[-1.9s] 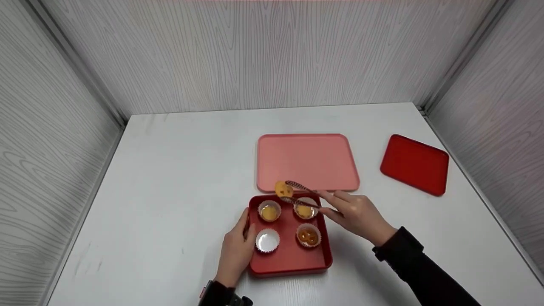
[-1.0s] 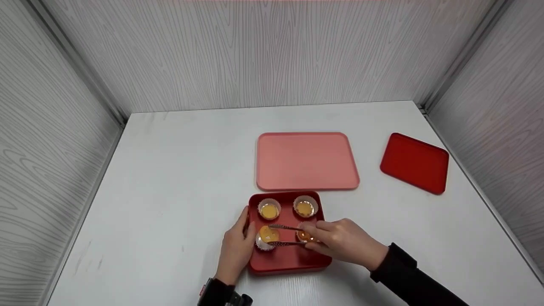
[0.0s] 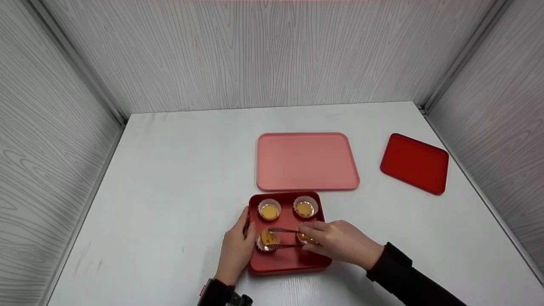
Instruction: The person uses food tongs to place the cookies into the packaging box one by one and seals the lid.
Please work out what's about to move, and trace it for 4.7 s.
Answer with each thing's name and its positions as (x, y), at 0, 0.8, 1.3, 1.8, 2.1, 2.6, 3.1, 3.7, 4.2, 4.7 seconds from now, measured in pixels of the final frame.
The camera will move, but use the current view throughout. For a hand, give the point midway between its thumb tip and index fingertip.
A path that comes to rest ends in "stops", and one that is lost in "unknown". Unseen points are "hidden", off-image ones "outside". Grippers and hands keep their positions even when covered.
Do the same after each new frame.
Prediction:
metal food tongs: (303, 238) (312, 228) (345, 199) (368, 190) (369, 202) (362, 220) (356, 225) stops
right hand: (297, 236) (311, 226) (342, 199) (364, 189) (363, 197) (358, 210) (353, 214) (348, 217) (374, 192) (392, 183)

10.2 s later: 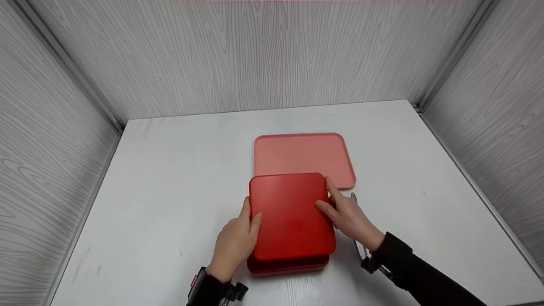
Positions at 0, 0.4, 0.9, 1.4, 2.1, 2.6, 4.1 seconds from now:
red square box lid: (292, 216) (288, 221) (287, 224) stops
left hand: (252, 202) (250, 207) (248, 209) (247, 212) (246, 214) (248, 209) (277, 222)
right hand: (317, 187) (313, 193) (310, 196) (309, 197) (308, 201) (310, 199) (291, 217)

